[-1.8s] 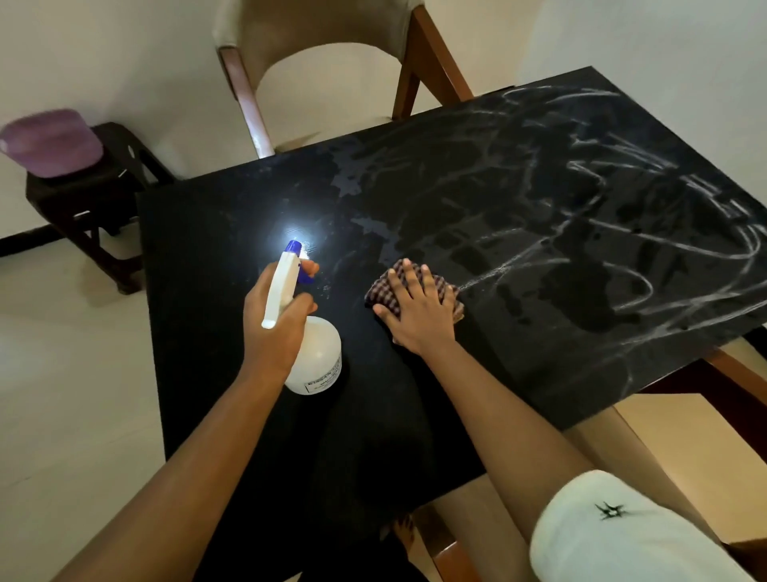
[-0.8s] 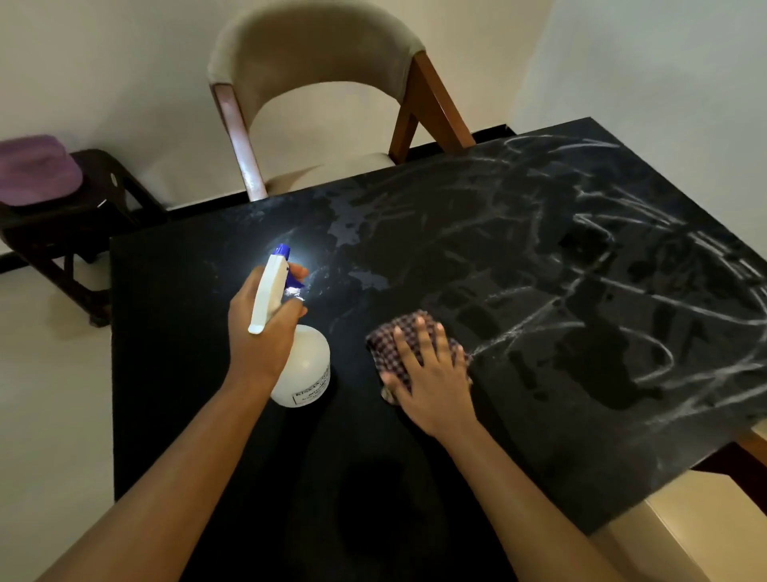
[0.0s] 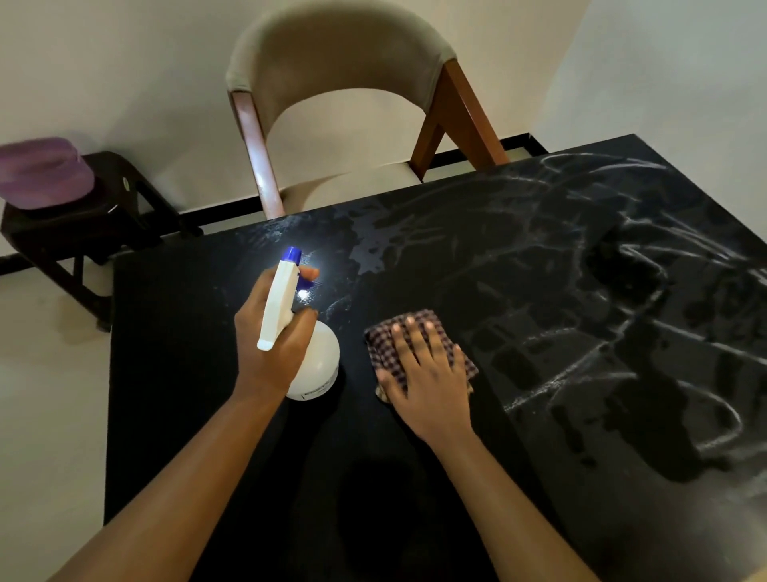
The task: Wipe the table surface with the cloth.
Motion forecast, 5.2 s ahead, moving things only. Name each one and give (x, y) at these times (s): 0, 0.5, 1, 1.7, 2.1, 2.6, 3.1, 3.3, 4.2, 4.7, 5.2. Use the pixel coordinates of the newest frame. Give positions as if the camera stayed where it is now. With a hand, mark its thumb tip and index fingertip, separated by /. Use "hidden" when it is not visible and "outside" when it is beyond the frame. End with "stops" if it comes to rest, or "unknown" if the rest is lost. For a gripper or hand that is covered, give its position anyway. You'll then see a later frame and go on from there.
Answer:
white spray bottle with blue nozzle: (300, 331) (297, 329) (287, 319) (273, 251) (272, 239) (271, 235) (272, 236) (272, 236) (371, 476) outside outside
checkered cloth: (418, 354) (387, 274) (422, 323) (382, 253) (382, 275) (362, 216) (367, 215) (367, 212) (500, 486) outside outside
left hand: (308, 305)/(308, 270) (310, 311)/(304, 262) (311, 274)/(322, 247) (282, 219)/(276, 194) (281, 215)/(266, 193) (283, 216)/(262, 181) (281, 210)/(261, 184) (278, 211)/(262, 186) (393, 397)/(412, 365) outside outside
right hand: (384, 368)/(400, 327) (352, 282)/(373, 251) (385, 333)/(409, 295) (349, 257)/(367, 228) (350, 284)/(366, 251) (331, 220)/(348, 194) (335, 219)/(353, 193) (338, 215)/(354, 190) (494, 510)/(473, 445) outside outside

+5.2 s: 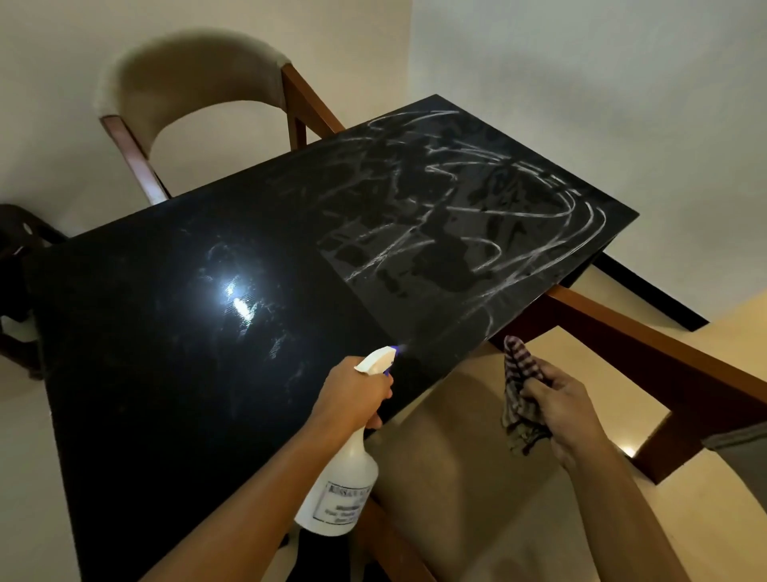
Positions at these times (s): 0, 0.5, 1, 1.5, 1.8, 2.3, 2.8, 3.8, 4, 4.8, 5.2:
white spray bottle with blue nozzle: (348, 450) (309, 417) (273, 322) (258, 286) (254, 278) (255, 272) (239, 297) (209, 210) (205, 200) (207, 187) (206, 175)
checkered cloth: (525, 396) (420, 342) (404, 320) (375, 293) (384, 307) (391, 310) (373, 294) (349, 257) (312, 218) (293, 195) (295, 194)
left hand: (386, 383)/(379, 371) (326, 361)/(333, 340) (276, 289)/(289, 264) (259, 263)/(265, 240) (256, 253)/(257, 229) (261, 250)/(265, 227) (280, 255)/(282, 254) (205, 184)/(210, 164) (201, 175)/(199, 156) (205, 161)/(189, 151) (205, 152)/(193, 140)
right hand: (522, 386)/(512, 363) (417, 360)/(417, 324) (378, 336)/(381, 297) (349, 303)/(355, 269) (358, 322)/(364, 285) (364, 322)/(372, 286) (353, 316)/(360, 276) (325, 272)/(332, 246) (288, 228)/(295, 204) (269, 205)/(276, 183) (273, 202)/(279, 180)

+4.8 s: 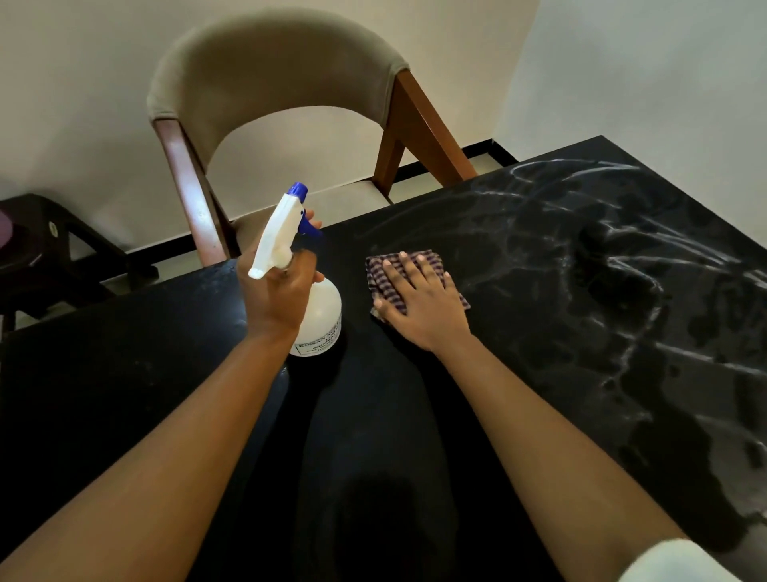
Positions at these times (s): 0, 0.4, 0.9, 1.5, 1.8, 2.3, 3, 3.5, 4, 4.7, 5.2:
white spray bottle with blue nozzle: (301, 284) (302, 264) (303, 263) (318, 308) (398, 495) outside hidden hidden hidden hidden outside
checkered cloth: (413, 286) (417, 285) (373, 218) (454, 337) (536, 460) outside hidden hidden hidden outside outside
left hand: (306, 246)/(280, 219) (308, 230)/(288, 201) (308, 227)/(285, 201) (325, 266)/(310, 226) (394, 425)/(412, 377) outside unknown
right hand: (377, 298)/(388, 260) (384, 295)/(393, 255) (340, 223)/(352, 199) (432, 360)/(429, 316) (520, 493)/(499, 428) outside unknown

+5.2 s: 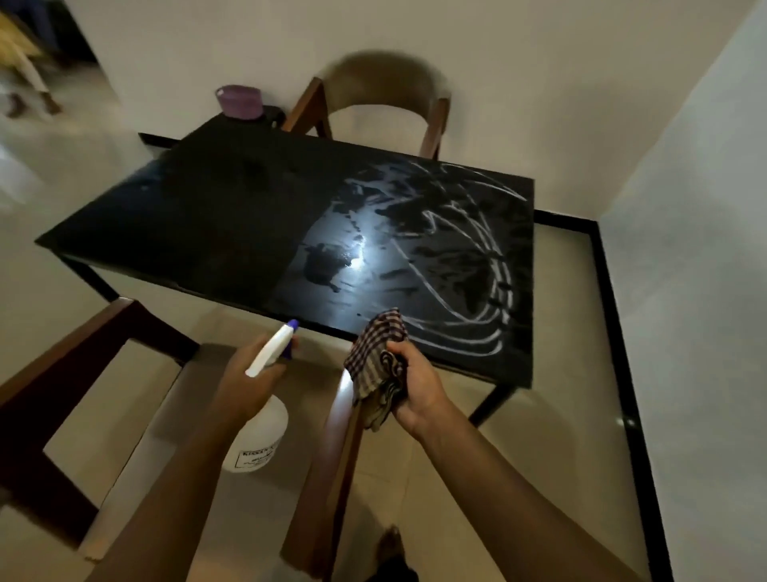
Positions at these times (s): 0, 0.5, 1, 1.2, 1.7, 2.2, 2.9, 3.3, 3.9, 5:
white spray bottle with blue nozzle: (260, 404) (264, 366) (267, 359) (254, 358) (241, 336) (249, 325) (256, 319) (253, 313) (257, 311) (245, 233)
checkered cloth: (378, 364) (388, 266) (334, 260) (298, 292) (333, 260) (334, 262) (353, 250) (301, 275) (315, 255) (368, 219)
left hand: (288, 359)/(294, 336) (287, 327)/(287, 313) (272, 324)/(270, 319) (258, 326)/(254, 317) (246, 306)/(243, 298) (254, 298)/(249, 283) (258, 298)/(249, 277) (254, 290)/(241, 275) (255, 288)/(244, 275) (243, 215)/(242, 191)
right hand: (386, 348)/(372, 345) (391, 247)/(389, 244) (320, 263)/(322, 248) (271, 300)/(274, 282) (313, 265)/(318, 245) (319, 271)/(317, 252) (336, 255)/(342, 234) (277, 298)/(272, 269) (285, 269)/(289, 243) (342, 224)/(351, 207)

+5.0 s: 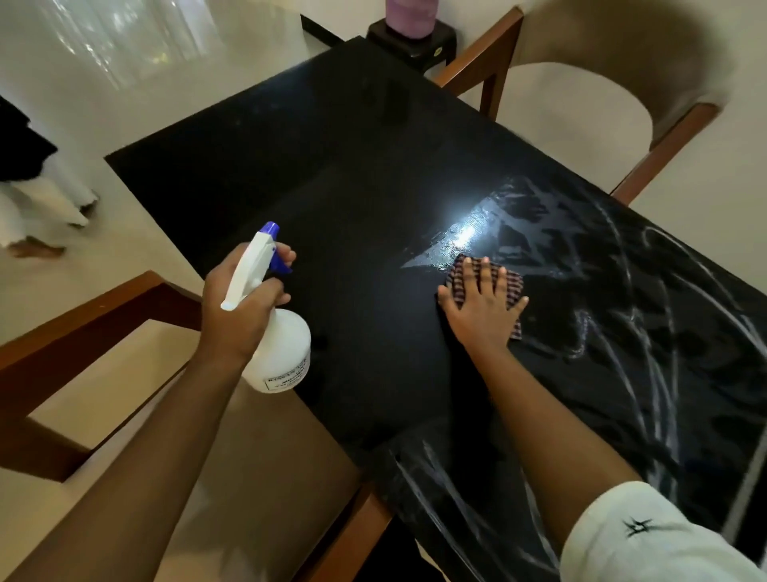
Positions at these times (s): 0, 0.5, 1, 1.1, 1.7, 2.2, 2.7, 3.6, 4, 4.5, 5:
white spray bottle with blue nozzle: (268, 318) (333, 275) (337, 271) (339, 272) (339, 272) (337, 274) (343, 272) (417, 221) (427, 183) stops
checkered cloth: (484, 293) (430, 286) (419, 280) (420, 278) (437, 275) (526, 261) (526, 252) (559, 260) (481, 222) (500, 215) (576, 212)
left hand: (280, 279)/(289, 245) (343, 253)/(345, 215) (345, 252)/(344, 210) (345, 253)/(344, 215) (346, 249)/(347, 214) (346, 255)/(336, 227) (351, 244)/(332, 214) (463, 191)/(454, 174) (442, 157)/(455, 129) (439, 163)/(435, 131) (439, 161)/(430, 130)
right hand: (442, 286)/(468, 259) (388, 290)/(405, 253) (377, 282)/(398, 246) (379, 283)/(396, 247) (394, 272)/(419, 241) (485, 245)/(516, 228) (488, 241)/(514, 223) (520, 252)/(548, 229) (443, 222)/(462, 193) (463, 210)/(484, 185) (542, 191)/(573, 182)

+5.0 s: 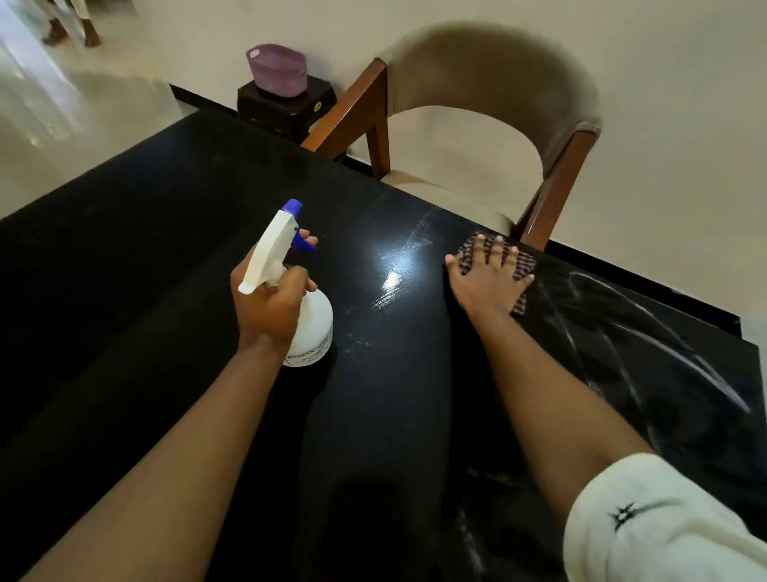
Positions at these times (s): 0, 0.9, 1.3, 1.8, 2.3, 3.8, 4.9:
white spray bottle with blue nozzle: (292, 295) (297, 279) (295, 278) (297, 279) (294, 283) outside outside
checkered cloth: (494, 271) (406, 239) (469, 231) (478, 256) (386, 323) outside outside
left hand: (302, 267)/(281, 229) (308, 252)/(290, 226) (306, 251)/(282, 217) (307, 251)/(286, 218) (304, 255)/(294, 222) outside outside
right hand: (451, 256)/(482, 237) (365, 239)/(384, 214) (428, 219)/(457, 205) (440, 254)/(460, 226) (335, 346)/(351, 296) outside outside

